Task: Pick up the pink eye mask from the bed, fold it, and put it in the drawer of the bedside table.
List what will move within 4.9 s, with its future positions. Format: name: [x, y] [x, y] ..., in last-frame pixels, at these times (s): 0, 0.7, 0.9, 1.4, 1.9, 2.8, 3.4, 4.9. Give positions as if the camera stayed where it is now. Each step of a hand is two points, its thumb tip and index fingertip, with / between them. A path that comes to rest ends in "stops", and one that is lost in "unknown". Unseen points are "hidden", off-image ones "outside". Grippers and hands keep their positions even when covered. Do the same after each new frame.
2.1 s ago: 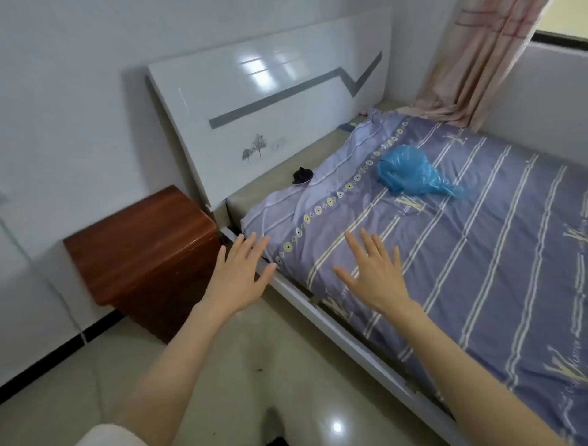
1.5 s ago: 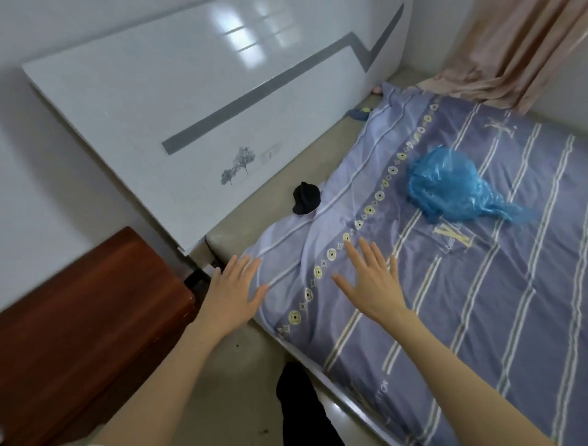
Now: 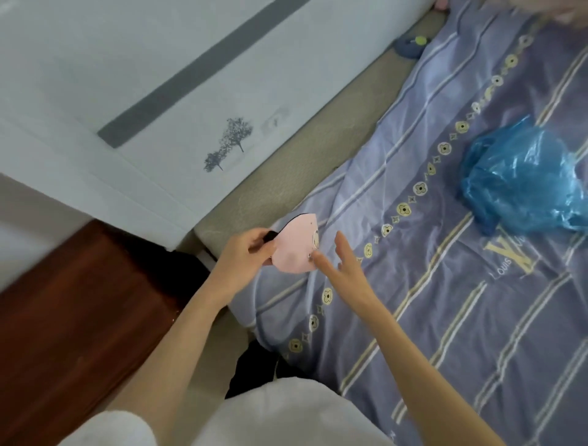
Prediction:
pink eye mask with black strap: [295, 244] [12, 372] outside outside outside outside outside [155, 387]
left hand: [276, 241]/[282, 236] [3, 378]/outside outside outside outside outside outside [80, 443]/outside
right hand: [312, 250]/[335, 229] [93, 322]/[93, 318] outside outside outside outside outside [175, 361]/[181, 320]

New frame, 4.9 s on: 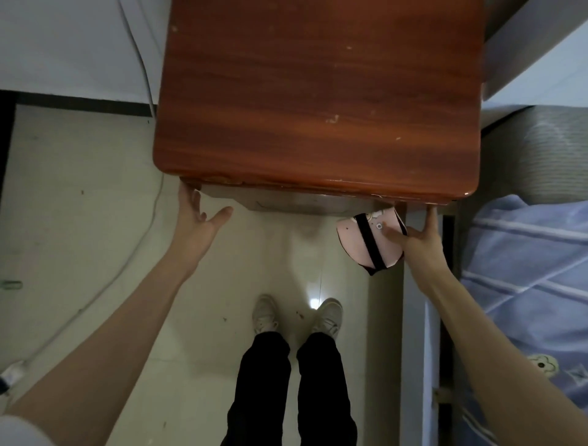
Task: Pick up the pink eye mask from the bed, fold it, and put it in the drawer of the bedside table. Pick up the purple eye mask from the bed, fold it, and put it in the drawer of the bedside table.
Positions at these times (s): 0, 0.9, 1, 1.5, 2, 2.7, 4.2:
pink eye mask with black strap: [369, 240] [351, 312] [337, 309] [262, 206] [252, 199] [250, 207] [250, 207]
wooden bedside table drawer: [308, 196] [306, 224] [306, 224] [306, 225] [308, 226] [300, 231] [300, 231]
left hand: [232, 207]/[193, 167] [227, 241]/[196, 225] [227, 240]/[196, 224] [227, 241]/[196, 224] [226, 238]/[193, 221] outside unknown
right hand: [384, 231]/[425, 196] [362, 299]/[361, 289] [352, 295]/[350, 289] [278, 210]/[284, 202] [277, 206]/[277, 206] outside unknown

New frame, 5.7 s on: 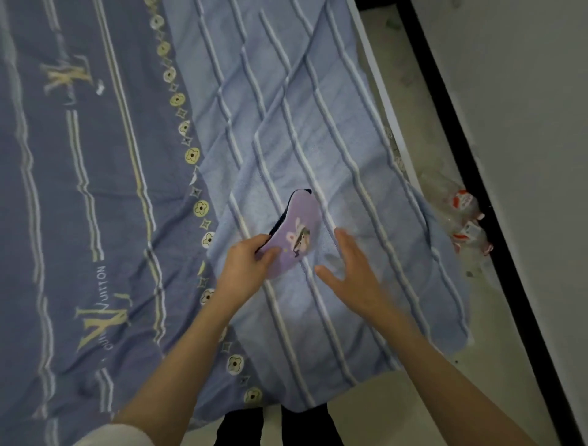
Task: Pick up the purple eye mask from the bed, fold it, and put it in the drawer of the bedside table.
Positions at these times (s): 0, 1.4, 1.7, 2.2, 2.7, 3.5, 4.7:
purple eye mask with black strap: [293, 235] hidden hidden hidden hidden hidden outside

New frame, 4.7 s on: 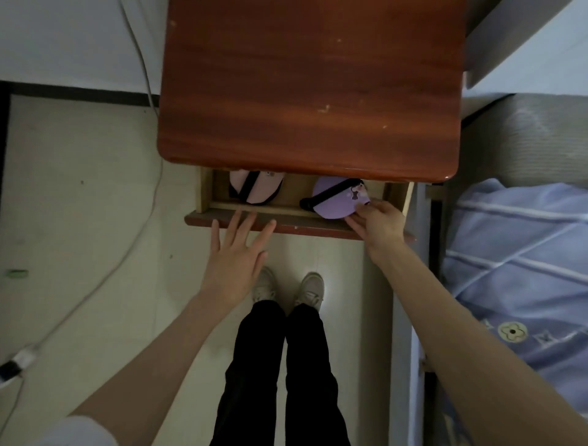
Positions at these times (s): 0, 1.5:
wooden bedside table drawer: [300, 209] [306, 180]
left hand: [263, 250]/[270, 220] [259, 183]/[272, 135]
right hand: [357, 209]/[360, 200] [363, 195]/[361, 146]

